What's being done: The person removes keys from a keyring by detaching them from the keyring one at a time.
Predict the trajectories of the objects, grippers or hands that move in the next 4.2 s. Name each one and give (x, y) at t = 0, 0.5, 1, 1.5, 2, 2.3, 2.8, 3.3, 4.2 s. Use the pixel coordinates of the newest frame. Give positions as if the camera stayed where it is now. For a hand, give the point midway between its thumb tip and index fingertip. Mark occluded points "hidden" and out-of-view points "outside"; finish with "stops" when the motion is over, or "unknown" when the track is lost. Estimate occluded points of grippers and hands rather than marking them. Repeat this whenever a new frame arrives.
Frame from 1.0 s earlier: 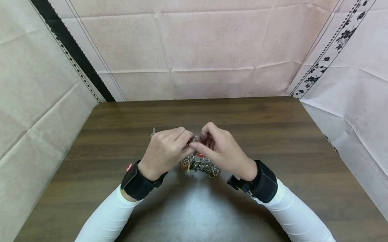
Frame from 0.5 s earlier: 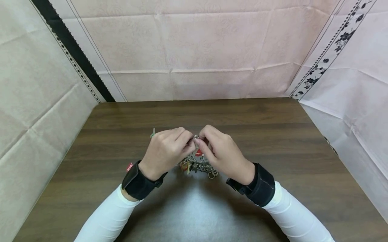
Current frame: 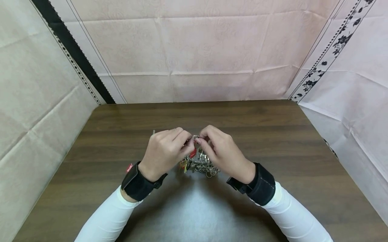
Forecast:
key with red tag: (194, 151) (196, 148) (195, 149) (198, 148) (201, 151) (199, 150) (199, 146) (200, 146) (202, 147)
left hand: (186, 139) (186, 137) (188, 137) (191, 139) (196, 140) (196, 141) (195, 136) stops
right hand: (197, 142) (199, 140) (197, 138) (198, 138) stops

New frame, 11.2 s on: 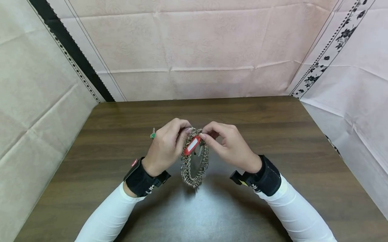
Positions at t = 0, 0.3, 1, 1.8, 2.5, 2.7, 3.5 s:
key with red tag: (193, 145) (201, 140) (215, 132) (223, 132) (228, 135) (228, 138) (226, 141)

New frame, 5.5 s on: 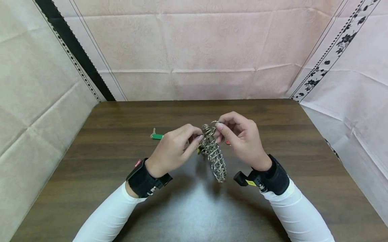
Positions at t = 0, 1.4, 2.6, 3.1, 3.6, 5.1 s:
large metal keyring with many small rings and tagged keys: (213, 152) (212, 153) (209, 155) (201, 157) (198, 157) (194, 160)
left hand: (200, 138) (201, 140) (195, 133) (193, 131) (192, 130) (197, 134)

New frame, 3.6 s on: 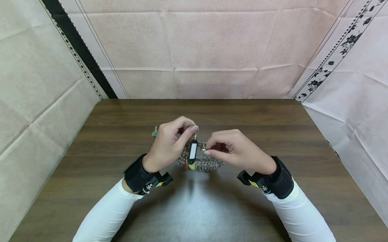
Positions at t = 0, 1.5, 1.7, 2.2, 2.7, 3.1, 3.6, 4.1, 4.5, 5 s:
left hand: (195, 129) (199, 133) (199, 134) (200, 134) (200, 135) (203, 136) (204, 138) (201, 135) (201, 137) (200, 133)
right hand: (205, 155) (202, 142) (203, 140) (204, 139) (204, 135) (206, 136) (206, 134) (205, 138) (205, 139) (207, 135)

